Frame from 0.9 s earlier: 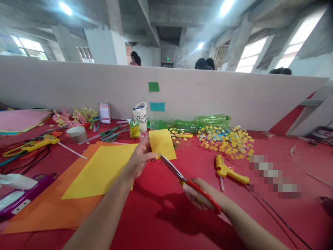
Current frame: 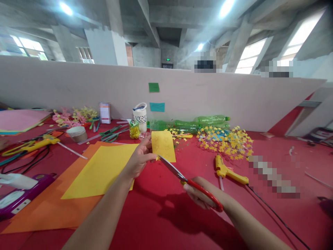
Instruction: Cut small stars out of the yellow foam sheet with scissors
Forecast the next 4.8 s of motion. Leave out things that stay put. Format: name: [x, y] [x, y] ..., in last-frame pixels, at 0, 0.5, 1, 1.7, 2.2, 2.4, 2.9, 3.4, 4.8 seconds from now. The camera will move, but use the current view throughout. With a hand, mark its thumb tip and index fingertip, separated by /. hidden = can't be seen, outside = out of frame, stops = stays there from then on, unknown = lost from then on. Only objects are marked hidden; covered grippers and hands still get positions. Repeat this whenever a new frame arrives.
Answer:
yellow foam strip: [163, 145] [163, 146] [157, 139] [158, 140] [156, 140] [157, 140] [160, 143] [167, 152] [171, 150]
left hand: [158, 155]/[158, 133] [157, 151]/[156, 133] [158, 147]/[151, 133] [161, 149]/[152, 136] [161, 150]/[152, 137] [160, 149]/[152, 136] [156, 145]/[152, 133] [156, 145]/[158, 139] [159, 148]/[160, 151]
right hand: [184, 186]/[197, 201] [184, 186]/[196, 201] [183, 185]/[192, 198] [182, 183]/[188, 198] [182, 181]/[187, 196] [182, 181]/[188, 195] [182, 185]/[194, 202] [181, 186]/[193, 203] [182, 185]/[190, 198]

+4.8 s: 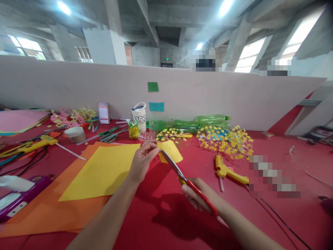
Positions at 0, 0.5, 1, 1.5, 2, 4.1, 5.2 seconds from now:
left hand: [159, 149]/[159, 152] [158, 149]/[159, 152] [158, 150]/[158, 152] [157, 150]/[156, 156] [158, 153]/[157, 160] [156, 157]/[154, 166] [159, 155]/[158, 164]
right hand: [182, 186]/[190, 199] [182, 185]/[190, 199] [182, 185]/[195, 203] [181, 186]/[192, 201] [179, 189]/[185, 213] unknown

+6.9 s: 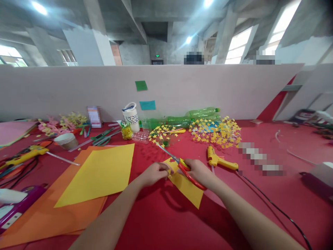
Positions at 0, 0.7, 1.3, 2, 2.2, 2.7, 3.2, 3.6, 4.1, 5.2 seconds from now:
red-handled scissors: [182, 167] [181, 173] [184, 165] [179, 172] [180, 172] [181, 172] [181, 172] [181, 171] [181, 172] [180, 174]
yellow foam strip: [185, 185] [187, 205] [187, 204] [182, 202] stops
left hand: [166, 173]/[169, 178] [171, 181]/[172, 186] [175, 170]/[175, 176] [154, 151]/[157, 156] [155, 152]/[157, 157] [154, 151]/[156, 158] [154, 151]/[156, 158] [154, 151]/[156, 159] [152, 150]/[153, 154] [153, 151]/[154, 157]
right hand: [179, 171]/[186, 173] [175, 176]/[181, 178] [179, 169]/[182, 173] [173, 180]/[183, 184] [173, 179]/[181, 185] [174, 178]/[182, 185] [174, 177]/[182, 184] [173, 176]/[183, 184] [173, 178]/[182, 184] [173, 176]/[178, 188]

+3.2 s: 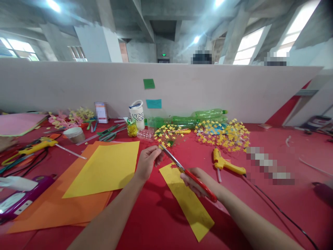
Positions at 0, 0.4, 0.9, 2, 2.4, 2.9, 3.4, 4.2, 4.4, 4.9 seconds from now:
red-handled scissors: [187, 172] [187, 172] [187, 172] [186, 175] [186, 175] [186, 174] [190, 163] [189, 164] [189, 165] [187, 158]
yellow foam strip: [188, 203] [188, 203] [188, 203] [188, 203] [188, 203] [188, 203] [188, 203] [189, 201] [189, 201] [180, 203]
small yellow foam star: [161, 147] [161, 147] [160, 147] [161, 147] [161, 147] [161, 146] [167, 162] hidden hidden hidden
left hand: [161, 150]/[163, 157] [161, 150]/[163, 157] [158, 148]/[159, 153] [160, 149]/[160, 155] [161, 149]/[160, 155] [161, 149]/[160, 155] [166, 162]/[164, 166] [167, 176]/[164, 170] [170, 174]/[169, 170] [176, 170]/[176, 157]
right hand: [180, 177]/[188, 185] [179, 176]/[189, 185] [179, 178]/[188, 185] [179, 176]/[183, 188] [179, 175]/[184, 189] [177, 178]/[185, 188] [183, 166]/[190, 176] [183, 167]/[191, 175] [183, 168]/[190, 174] [183, 171]/[187, 166]

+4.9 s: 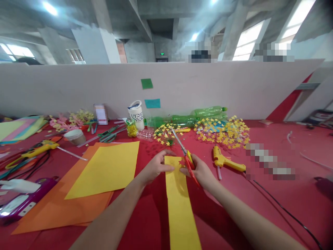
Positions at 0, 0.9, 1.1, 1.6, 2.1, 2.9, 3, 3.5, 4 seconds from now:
red-handled scissors: [186, 156] [194, 153] [195, 152] [195, 153] [191, 159] [187, 167] stops
yellow foam strip: [180, 201] [166, 188] [164, 184] [164, 189] [156, 159] [151, 158] [151, 157] stops
left hand: [175, 169]/[175, 156] [178, 168]/[182, 166] [177, 168]/[180, 170] [179, 173]/[182, 175] [158, 146]/[162, 145] [155, 150]/[155, 140] stops
right hand: [182, 169]/[186, 165] [185, 163]/[190, 160] [187, 161]/[192, 159] [187, 161]/[192, 160] [185, 166]/[188, 166] [182, 173]/[192, 178] [182, 173]/[193, 179] [182, 175]/[187, 182] [183, 174]/[189, 182]

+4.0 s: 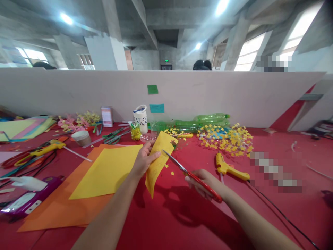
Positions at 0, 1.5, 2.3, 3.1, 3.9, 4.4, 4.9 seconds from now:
red-handled scissors: [190, 174] [188, 176] [188, 176] [189, 172] [194, 168] [190, 173] [192, 171]
yellow foam strip: [159, 160] [161, 164] [162, 167] [165, 188] [157, 144] [157, 145] [165, 151]
left hand: [161, 153]/[160, 144] [165, 158]/[162, 144] [166, 159]/[162, 139] [178, 171]/[174, 150] [157, 147]/[158, 143] [157, 148]/[156, 144] [164, 152]/[166, 150]
right hand: [186, 179]/[192, 188] [183, 180]/[193, 188] [183, 180]/[194, 188] [182, 177]/[187, 183] [189, 175]/[196, 178] [186, 179]/[196, 185] [186, 176]/[196, 183]

